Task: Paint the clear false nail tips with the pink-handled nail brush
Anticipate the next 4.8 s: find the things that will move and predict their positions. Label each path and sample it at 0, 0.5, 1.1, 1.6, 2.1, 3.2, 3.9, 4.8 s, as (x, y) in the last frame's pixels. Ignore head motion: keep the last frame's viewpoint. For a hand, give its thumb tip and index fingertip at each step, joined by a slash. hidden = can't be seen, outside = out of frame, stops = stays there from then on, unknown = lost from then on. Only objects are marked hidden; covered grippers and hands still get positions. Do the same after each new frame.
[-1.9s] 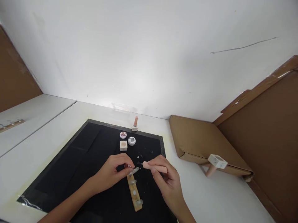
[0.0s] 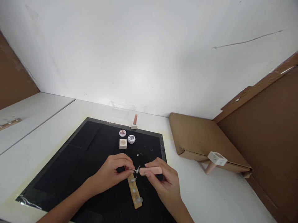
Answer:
clear false nail tip on small stand: (137, 170) (137, 172) (137, 173) (137, 169) (136, 172) (135, 165) stops
left hand: (132, 170)/(135, 172) (133, 171)/(135, 172) (132, 170)/(135, 172) (132, 168)/(135, 170) (133, 170)/(135, 171) (134, 165)/(135, 168) stops
right hand: (145, 167)/(144, 170) (148, 165)/(146, 163) (144, 170)/(143, 165) (148, 172)/(144, 166) (144, 175)/(140, 164) (152, 168)/(145, 160) (154, 169)/(147, 168) (148, 172)/(141, 166)

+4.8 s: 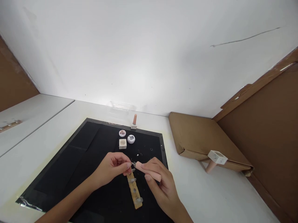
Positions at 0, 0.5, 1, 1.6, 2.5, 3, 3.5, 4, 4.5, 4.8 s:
right hand: (146, 172)/(139, 166) (148, 173)/(142, 167) (150, 173)/(144, 167) (150, 172)/(143, 166) (147, 170)/(141, 166) (152, 169)/(145, 170) (148, 170)/(141, 169) (151, 170)/(145, 179) (148, 169)/(142, 165) (148, 170)/(141, 169)

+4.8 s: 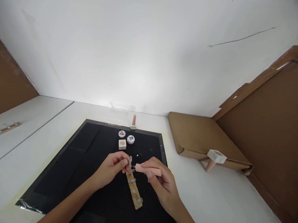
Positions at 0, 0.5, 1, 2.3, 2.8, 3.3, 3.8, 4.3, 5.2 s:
right hand: (147, 169)/(140, 169) (150, 165)/(142, 160) (147, 169)/(140, 168) (152, 165)/(142, 162) (150, 169)/(143, 171) (149, 170)/(142, 173) (149, 168)/(142, 172) (151, 170)/(144, 176) (146, 171)/(139, 168)

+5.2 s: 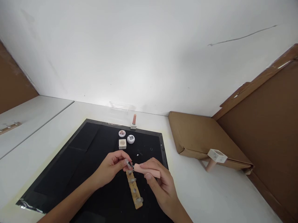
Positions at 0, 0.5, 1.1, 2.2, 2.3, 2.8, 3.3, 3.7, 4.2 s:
pink-handled nail brush: (146, 170) (149, 169) (147, 171) (147, 171) (149, 171) (150, 169) (148, 171) (148, 171) (152, 172)
left hand: (132, 159)/(131, 163) (130, 159)/(130, 162) (131, 163)/(131, 166) (133, 165)/(132, 170) (133, 165)/(132, 170) (132, 166)/(131, 171) (132, 168)/(129, 170) (132, 166)/(129, 168) (132, 165)/(128, 167)

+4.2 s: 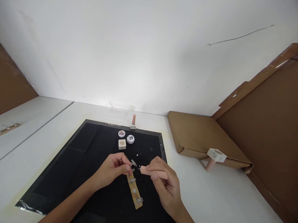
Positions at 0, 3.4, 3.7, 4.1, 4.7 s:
pink-handled nail brush: (152, 172) (153, 157) (154, 157) (155, 157) (156, 155)
clear false nail tip on small stand: (134, 163) (138, 192) stops
clear false nail tip on small stand: (139, 200) (142, 216) (137, 219) (119, 170) (120, 167)
left hand: (132, 165)/(128, 168) (137, 207)/(143, 213) (131, 202)/(137, 198) (118, 166)/(119, 165) (116, 153)/(118, 140)
right hand: (150, 169)/(144, 170) (156, 149)/(152, 145) (157, 149)/(152, 145) (157, 149)/(153, 145) (159, 147)/(154, 148)

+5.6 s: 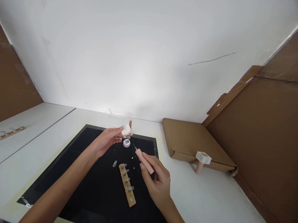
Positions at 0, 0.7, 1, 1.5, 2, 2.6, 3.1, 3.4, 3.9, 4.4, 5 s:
pink-handled nail brush: (143, 160) (146, 163) (147, 162) (147, 161) (150, 159) (150, 156) (146, 159) (149, 157) (151, 153) (150, 152) (147, 151)
square white nail polish bottle: (127, 131) (131, 135) (133, 136) (134, 137) (134, 137) (133, 136) (133, 137) (134, 137) (133, 137) (124, 138) (116, 146)
left hand: (124, 126)/(128, 134) (131, 128)/(133, 137) (132, 131)/(134, 138) (133, 133)/(136, 138) (132, 133)/(134, 138) (132, 133)/(133, 138) (133, 133)/(134, 138) (133, 134)/(135, 139) (133, 134)/(135, 139) (125, 137)/(125, 135) (117, 148)/(118, 140)
right hand: (142, 165)/(141, 153) (146, 166)/(146, 153) (147, 164)/(147, 152) (147, 164)/(146, 152) (150, 160)/(147, 150) (150, 157)/(147, 149) (146, 163)/(144, 151) (148, 159)/(145, 150) (156, 151)/(147, 151) (156, 149)/(149, 155) (151, 148)/(148, 156)

